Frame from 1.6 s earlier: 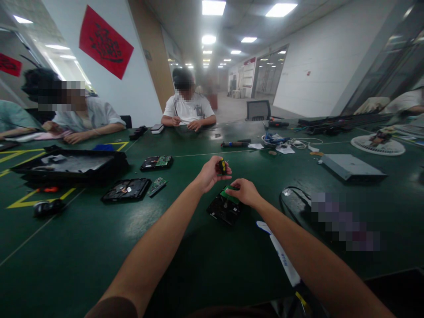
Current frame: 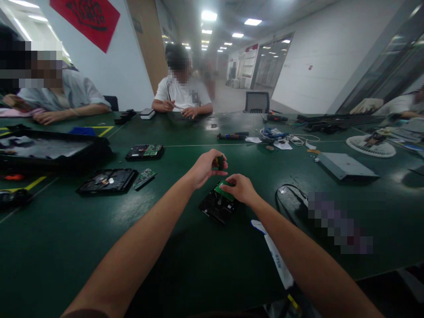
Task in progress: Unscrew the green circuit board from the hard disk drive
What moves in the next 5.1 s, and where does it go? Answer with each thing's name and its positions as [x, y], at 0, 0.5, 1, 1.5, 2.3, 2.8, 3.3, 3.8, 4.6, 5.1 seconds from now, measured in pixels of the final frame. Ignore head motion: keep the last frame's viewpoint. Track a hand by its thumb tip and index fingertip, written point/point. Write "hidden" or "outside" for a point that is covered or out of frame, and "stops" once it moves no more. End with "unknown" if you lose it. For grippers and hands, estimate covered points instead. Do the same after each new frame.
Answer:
black and yellow screwdriver: [219, 164] [219, 165] [212, 162] [209, 163] [211, 163] [209, 162] [205, 160] stops
left hand: [221, 153]/[226, 158] [221, 153]/[226, 159] [213, 151]/[218, 157] [210, 151]/[215, 156] [213, 150]/[217, 158] [212, 148]/[214, 157] [209, 146]/[211, 153] [209, 146]/[212, 154] [211, 149]/[214, 153] [207, 149]/[212, 154]
right hand: [221, 186]/[226, 183] [220, 185]/[224, 183] [213, 183]/[217, 180] stops

